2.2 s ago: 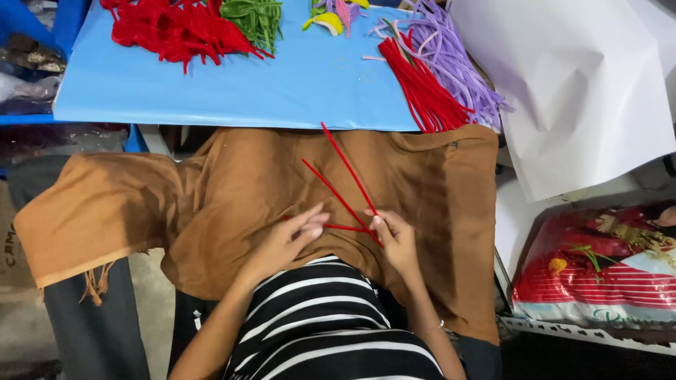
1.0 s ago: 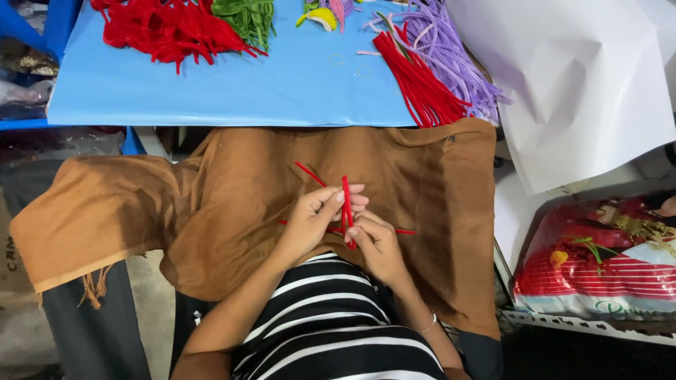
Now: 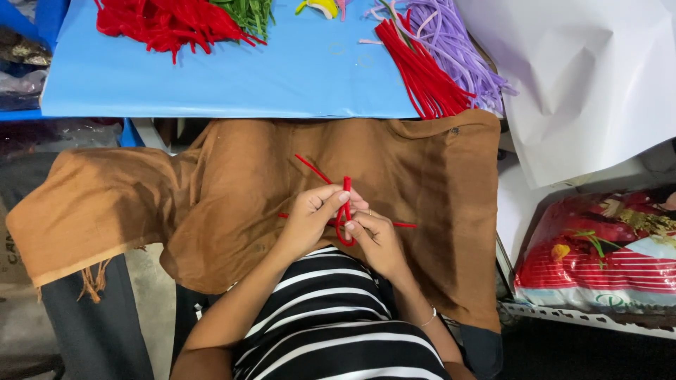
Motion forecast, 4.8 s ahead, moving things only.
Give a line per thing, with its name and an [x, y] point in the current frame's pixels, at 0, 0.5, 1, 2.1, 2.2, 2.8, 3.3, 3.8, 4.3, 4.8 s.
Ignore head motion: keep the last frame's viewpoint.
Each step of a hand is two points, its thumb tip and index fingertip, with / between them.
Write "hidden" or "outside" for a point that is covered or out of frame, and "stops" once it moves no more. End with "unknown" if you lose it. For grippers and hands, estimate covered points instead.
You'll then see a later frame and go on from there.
red pipe cleaner: [346, 214] [326, 208] [334, 217] [333, 208] [330, 208] [336, 215] [344, 200] [349, 198] [345, 215] [344, 207]
left hand: [346, 193]/[362, 193] [317, 180]/[330, 183] [326, 186]/[339, 189] [331, 185]/[338, 171] [325, 183]/[331, 170] [335, 193]/[342, 179] [344, 200]/[350, 184] [346, 204]/[355, 196] [342, 218]/[341, 211] [358, 216]/[361, 192]
right hand: [347, 221]/[349, 240] [339, 241]/[332, 246] [341, 253]/[340, 244] [342, 243]/[344, 230] [347, 241]/[342, 228] [344, 240]/[329, 234] [341, 215]/[356, 202] [345, 211]/[359, 206] [348, 219]/[354, 222] [348, 226]/[345, 231]

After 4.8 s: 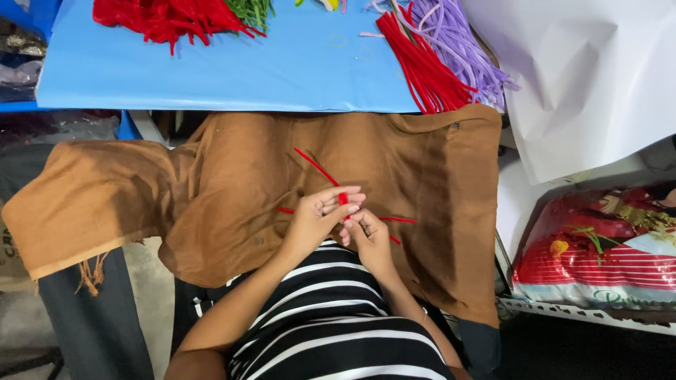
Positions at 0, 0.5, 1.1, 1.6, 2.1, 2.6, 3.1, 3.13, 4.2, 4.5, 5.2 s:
red pipe cleaner: [343, 202] [341, 206] [338, 207] [348, 190] [295, 167] [305, 161] [305, 160] [307, 161] [339, 176] [338, 173] [323, 169]
red pipe cleaner: [328, 176] [328, 176] [328, 176] [328, 176] [350, 193] [346, 211] [344, 236] [345, 237] [349, 211] [343, 212] [334, 208]
left hand: [358, 211]/[361, 186] [351, 209]/[355, 190] [347, 197]/[353, 186] [348, 207]/[360, 192] [304, 178]/[308, 163] [317, 177]/[321, 164] [314, 175]/[319, 165] [316, 176]/[322, 167] [341, 195]/[355, 189] [338, 191]/[355, 190] [328, 182]/[339, 182]
right hand: [347, 221]/[344, 226] [343, 223]/[338, 229] [341, 221]/[336, 227] [350, 213]/[346, 222] [356, 212]/[361, 202] [350, 226]/[348, 221] [347, 257]/[342, 253] [346, 256]/[342, 251] [329, 232]/[326, 241] [330, 229]/[327, 240] [331, 226]/[327, 240]

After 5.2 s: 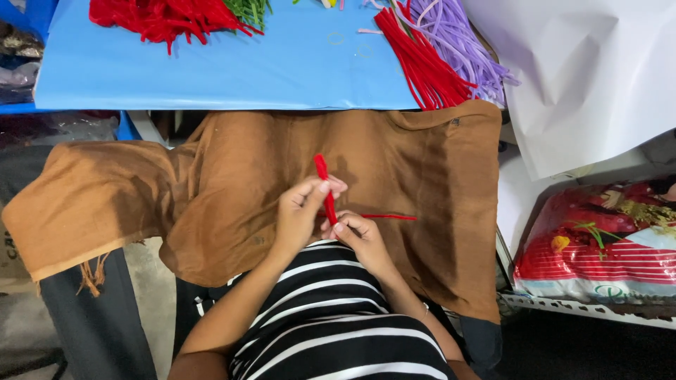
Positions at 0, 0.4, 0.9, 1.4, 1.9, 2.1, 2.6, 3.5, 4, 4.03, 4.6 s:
red pipe cleaner: [321, 167] [301, 163] [304, 164] [311, 161] [307, 163] [315, 165] [312, 166] [326, 180] [315, 165] [315, 164] [322, 168]
red pipe cleaner: [330, 206] [320, 198] [321, 199] [321, 202] [321, 203] [323, 209] [324, 209] [330, 219] [325, 213] [326, 212] [330, 191]
left hand: [326, 180]/[338, 180] [307, 172]/[323, 177] [309, 173]/[324, 179] [314, 174]/[326, 179] [319, 177]/[324, 181] [324, 184]/[329, 191] [322, 187]/[328, 189] [330, 189]/[336, 192] [325, 184]/[328, 174] [325, 184]/[328, 174] [335, 185]/[337, 174]
right hand: [331, 224]/[327, 238] [326, 229]/[326, 226] [327, 231]/[331, 219] [326, 234]/[328, 215] [331, 229]/[329, 215] [328, 235]/[325, 230] [330, 231]/[333, 237] [328, 245]/[318, 231] [328, 229]/[319, 225] [327, 228]/[320, 223] [326, 208]/[345, 184]

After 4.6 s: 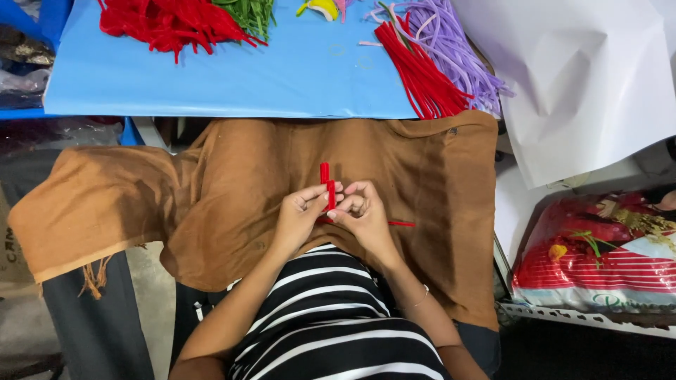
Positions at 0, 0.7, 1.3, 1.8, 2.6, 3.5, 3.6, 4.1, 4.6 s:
red pipe cleaner: [324, 174] [339, 190] [331, 180] [339, 185] [341, 188] [358, 206] [357, 204] [356, 201] [358, 206]
red pipe cleaner: [332, 197] [337, 209] [335, 217] [350, 186] [348, 188] [365, 205] [364, 203] [363, 200] [366, 205]
left hand: [336, 191]/[339, 180] [337, 209]/[337, 206] [328, 198]/[339, 193] [343, 204]/[354, 200] [349, 207]/[360, 191] [358, 225]/[371, 223] [361, 224]/[372, 221] [358, 221]/[366, 219] [357, 217]/[367, 219]
right hand: [327, 214]/[346, 190] [346, 207]/[338, 204] [356, 224]/[355, 222] [349, 206]/[350, 210] [345, 214]/[347, 218] [361, 211]/[359, 199] [359, 209]/[358, 197] [359, 203]/[361, 189] [356, 207]/[356, 195]

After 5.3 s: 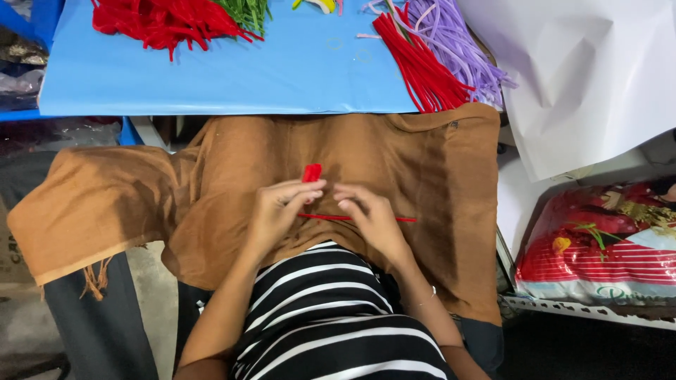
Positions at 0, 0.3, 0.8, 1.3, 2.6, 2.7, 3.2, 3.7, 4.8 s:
red pipe cleaner: [308, 174] [283, 158] [308, 164] [309, 136] [341, 166] [341, 165] [338, 165] [319, 153] [309, 150]
red pipe cleaner: [316, 174] [289, 157] [315, 161] [316, 129] [348, 163] [348, 163] [345, 163] [325, 150] [317, 148]
red pipe cleaner: [340, 217] [345, 214] [340, 221] [350, 220] [349, 207] [349, 207] [346, 207] [335, 191] [330, 193]
left hand: [314, 195]/[322, 192] [295, 174]/[302, 165] [324, 179]/[327, 168] [316, 136]/[321, 137] [346, 175]/[361, 170] [349, 177]/[361, 170] [353, 185]/[356, 174] [330, 160]/[337, 159] [318, 164]/[325, 164]
right hand: [339, 200]/[334, 191] [350, 219]/[349, 217] [344, 230]/[348, 224] [356, 233]/[348, 233] [347, 215]/[348, 242] [346, 216]/[347, 242] [343, 217]/[345, 241] [343, 212]/[341, 231] [343, 224]/[346, 213]

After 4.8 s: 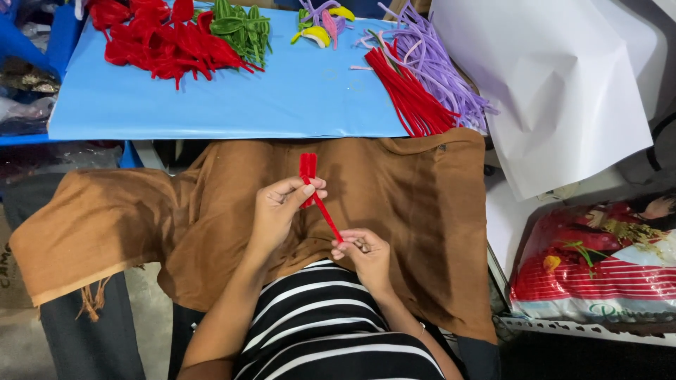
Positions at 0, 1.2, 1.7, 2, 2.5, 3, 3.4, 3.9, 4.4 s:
red pipe cleaner: [304, 172] [322, 183] [332, 195] [317, 181] [331, 193] [332, 188] [324, 191] [324, 192] [337, 200]
red pipe cleaner: [312, 170] [330, 182] [340, 194] [323, 181] [337, 193] [340, 186] [331, 191] [333, 192] [344, 200]
red pipe cleaner: [324, 212] [331, 220] [334, 226] [335, 207] [342, 223] [354, 227] [393, 233] [403, 237] [406, 239]
left hand: [313, 185]/[320, 185] [335, 203]/[341, 200] [342, 215]/[345, 216] [333, 203]/[331, 187] [344, 211]/[344, 204] [343, 203]/[343, 200] [328, 205]/[339, 196] [330, 208]/[339, 197] [339, 218]/[350, 214]
right hand: [337, 244]/[340, 232] [334, 248]/[332, 240] [328, 243]/[329, 236] [335, 238]/[334, 228] [339, 230]/[340, 228] [349, 221]/[350, 215] [385, 229]/[383, 222] [397, 233]/[394, 229] [397, 235]/[394, 229]

